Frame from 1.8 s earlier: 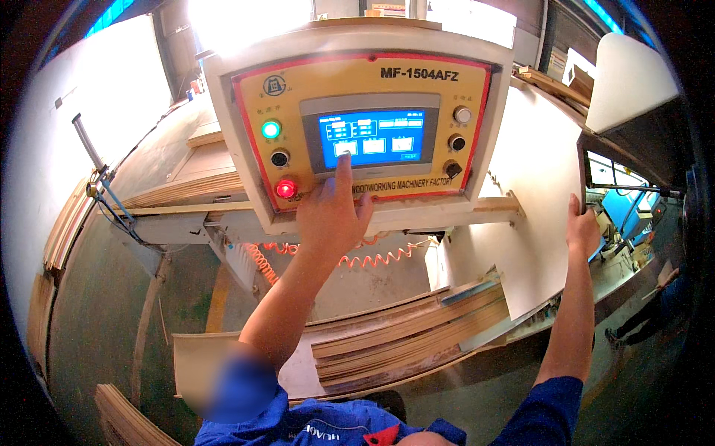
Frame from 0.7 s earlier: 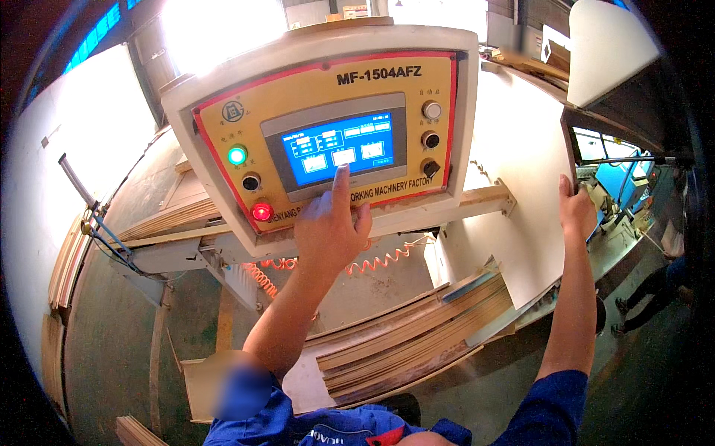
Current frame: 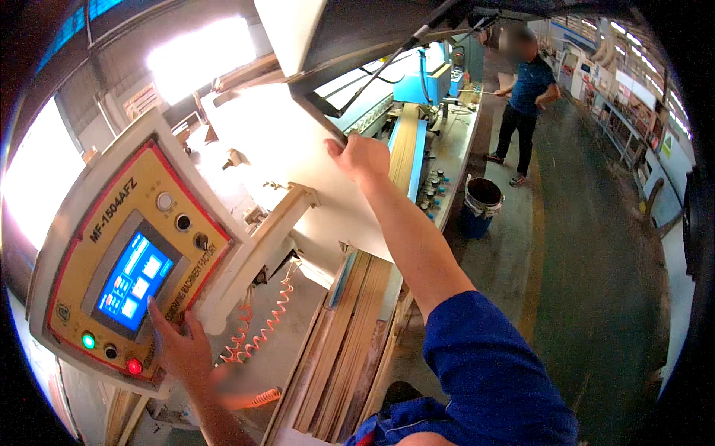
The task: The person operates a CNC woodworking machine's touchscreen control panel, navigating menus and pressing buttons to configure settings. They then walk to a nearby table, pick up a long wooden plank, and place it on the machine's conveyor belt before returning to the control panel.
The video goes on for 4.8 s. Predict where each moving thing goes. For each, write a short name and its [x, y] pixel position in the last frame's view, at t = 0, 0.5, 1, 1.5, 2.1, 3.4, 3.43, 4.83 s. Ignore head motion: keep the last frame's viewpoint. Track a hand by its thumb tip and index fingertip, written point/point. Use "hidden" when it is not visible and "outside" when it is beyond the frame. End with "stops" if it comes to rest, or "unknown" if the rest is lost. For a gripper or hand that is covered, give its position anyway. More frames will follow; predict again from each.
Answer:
left hand: [185, 319]/[150, 300] [188, 322]/[160, 306] [207, 323]/[179, 306] [206, 309]/[170, 288] [200, 290]/[165, 269] [181, 319]/[139, 306] stops
right hand: [329, 144]/[354, 150] [333, 142]/[357, 148] [343, 138]/[372, 139] stops

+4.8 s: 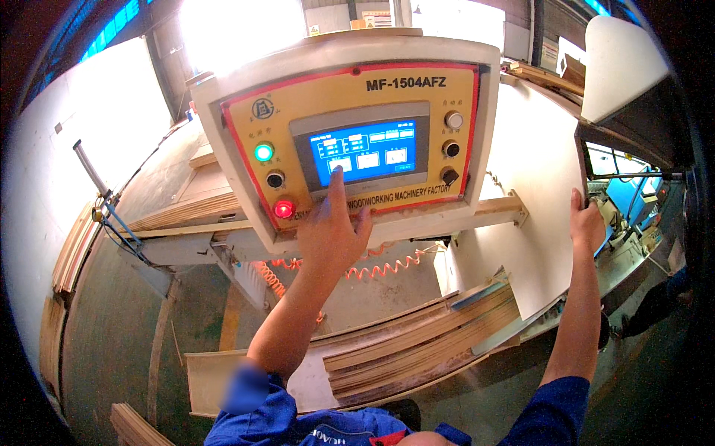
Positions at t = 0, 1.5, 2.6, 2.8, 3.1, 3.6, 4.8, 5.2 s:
left hand: [363, 211]/[334, 169] [364, 213]/[335, 167] [363, 211]/[330, 168] [363, 208]/[334, 165] [350, 221]/[331, 181] [389, 378]/[398, 348] [405, 412]/[398, 382] [405, 413]/[399, 383]
right hand: [574, 190]/[587, 209] [573, 190]/[586, 208] [571, 189]/[583, 209] [579, 193]/[588, 216] [565, 186]/[572, 209] [569, 190]/[576, 210] [559, 192]/[563, 198] [561, 191]/[563, 199]

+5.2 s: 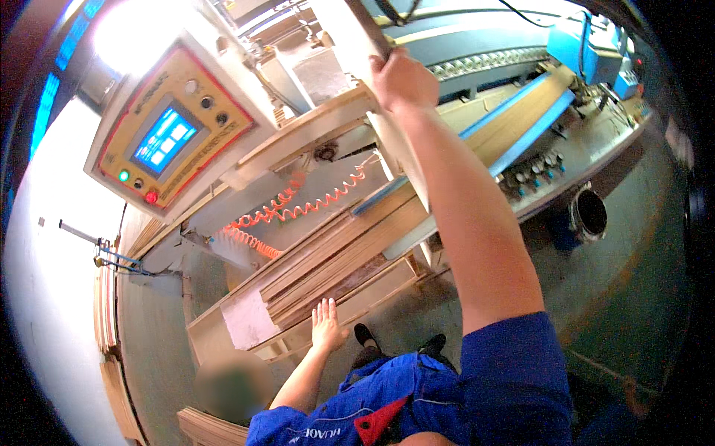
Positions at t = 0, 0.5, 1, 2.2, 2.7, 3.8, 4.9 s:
left hand: [347, 329]/[331, 300] [223, 234]/[191, 217] [160, 165]/[117, 182] [170, 154]/[122, 175] [191, 170]/[170, 157] [193, 170]/[168, 155] [217, 184]/[209, 177]
right hand: [375, 58]/[400, 64] [398, 55]/[427, 56] [410, 54]/[445, 54] [410, 53]/[445, 56] stops

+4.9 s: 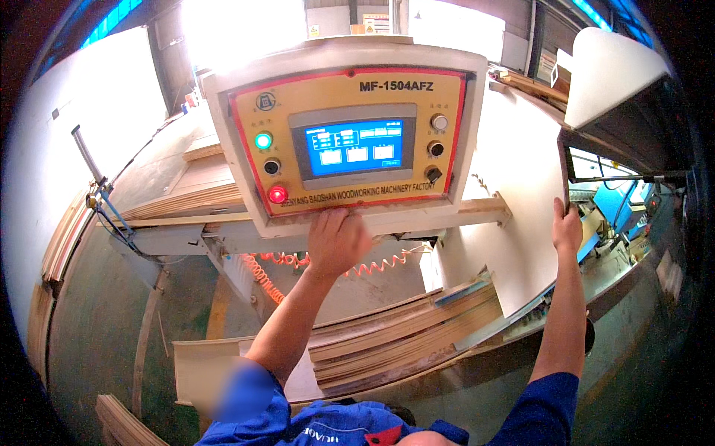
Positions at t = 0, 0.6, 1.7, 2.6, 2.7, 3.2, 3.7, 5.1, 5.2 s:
left hand: [359, 228]/[358, 217] [363, 238]/[361, 215] [366, 241]/[361, 214] [366, 240]/[360, 213] [367, 240]/[361, 213] [378, 197]/[364, 160] [378, 181]/[364, 142] [381, 193]/[371, 156] [377, 198]/[370, 163]

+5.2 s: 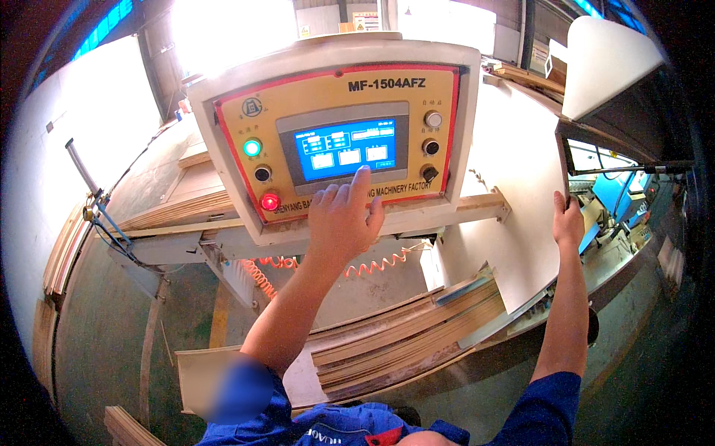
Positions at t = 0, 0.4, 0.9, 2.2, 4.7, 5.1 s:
left hand: [373, 201]/[364, 165] [346, 204]/[326, 169] [349, 211]/[335, 181] [421, 431]/[431, 408] [649, 257]/[646, 254] [640, 276]/[636, 276]
right hand: [558, 193]/[566, 202] [557, 192]/[568, 199] [557, 193]/[568, 200] [519, 287]/[539, 266] [634, 357]/[632, 361] [661, 313]/[659, 315]

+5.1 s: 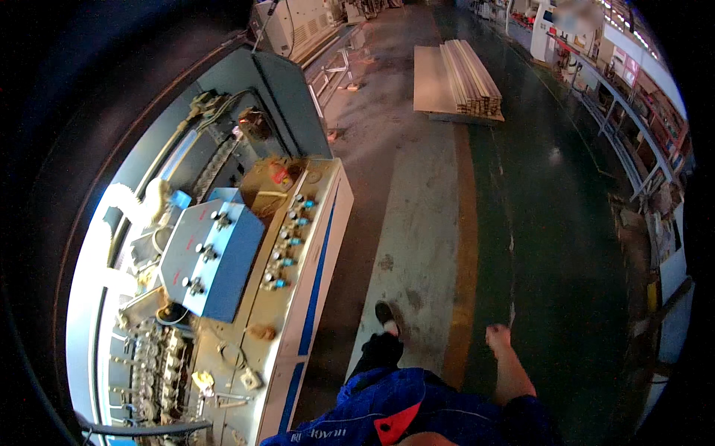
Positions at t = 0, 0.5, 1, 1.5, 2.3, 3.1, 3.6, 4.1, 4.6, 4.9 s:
long pale wooden plank: hidden [300, 79] [300, 79] [300, 79] [297, 75] [295, 68] [295, 68] [314, 60] [329, 72] [333, 55]
left hand: [323, 406]/[318, 407] [353, 194]/[346, 192] [349, 120]/[336, 122] [296, 108]/[285, 106] [306, 73]/[303, 73] [278, 78]/[279, 79] [277, 85]/[278, 87] [302, 81]/[289, 78] [311, 92]/[303, 92] [324, 73]/[317, 72]
right hand: [487, 329]/[487, 332] [478, 263]/[479, 269] [456, 161]/[460, 162] [398, 97]/[400, 100] [319, 65]/[319, 68] [317, 56]/[316, 60] [316, 58]/[316, 61] [315, 69]/[316, 72] [340, 71]/[343, 74] [356, 60]/[359, 62]

